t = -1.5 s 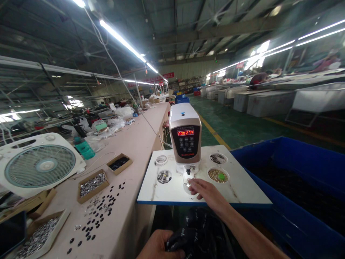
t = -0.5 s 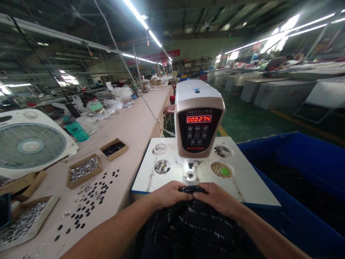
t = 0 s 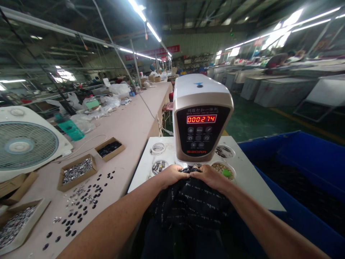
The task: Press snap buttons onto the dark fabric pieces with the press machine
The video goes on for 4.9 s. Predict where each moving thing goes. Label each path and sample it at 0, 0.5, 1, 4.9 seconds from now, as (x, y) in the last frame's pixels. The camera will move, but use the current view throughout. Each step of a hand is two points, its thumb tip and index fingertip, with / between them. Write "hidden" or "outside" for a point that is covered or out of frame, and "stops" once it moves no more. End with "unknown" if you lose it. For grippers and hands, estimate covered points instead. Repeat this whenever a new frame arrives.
left hand: (192, 177)/(188, 178) (192, 176)/(189, 176) (190, 176)/(187, 176) outside
right hand: (191, 173)/(195, 178) (191, 172)/(191, 175) (193, 168)/(193, 171) outside

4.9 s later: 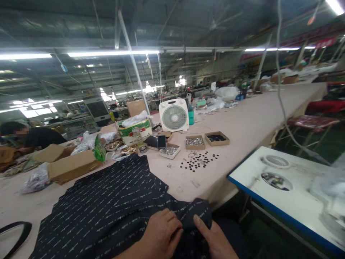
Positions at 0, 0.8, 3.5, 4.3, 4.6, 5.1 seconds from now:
dark patterned fabric piece: (148, 219) (221, 256) (212, 221) outside outside outside
small snap button part: hidden hidden (204, 165) outside outside outside
left hand: (179, 230)/(180, 229) (218, 217)/(218, 219) outside outside outside outside

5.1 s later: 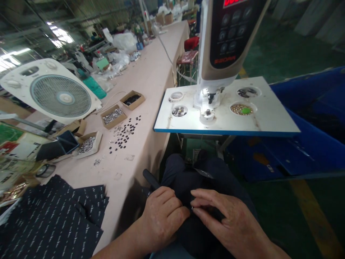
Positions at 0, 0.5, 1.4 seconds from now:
dark patterned fabric piece: (193, 229) (191, 229) (183, 214)
left hand: (183, 216)/(189, 215) (183, 210)/(187, 212) (195, 225)/(190, 213)
right hand: (199, 206)/(191, 194) (198, 205)/(184, 199) (199, 208)/(182, 189)

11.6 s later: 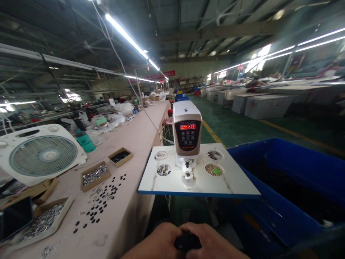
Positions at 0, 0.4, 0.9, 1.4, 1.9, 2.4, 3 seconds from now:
dark patterned fabric piece: (188, 243) (183, 237) (183, 223) (185, 210) (187, 202) stops
left hand: (189, 256)/(181, 256) (187, 222)/(182, 219) (187, 208)/(184, 206) (187, 183)/(186, 185) (187, 173)/(185, 174) stops
right hand: outside/(182, 243) (193, 216)/(198, 221) (191, 203)/(192, 206) (190, 178)/(191, 183) (188, 168)/(190, 172) stops

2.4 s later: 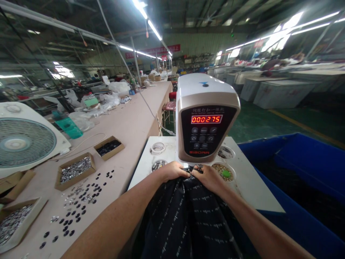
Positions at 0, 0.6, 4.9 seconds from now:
left hand: (190, 176)/(186, 177) (190, 177)/(185, 178) outside
right hand: (193, 170)/(193, 175) (192, 169)/(192, 173) outside

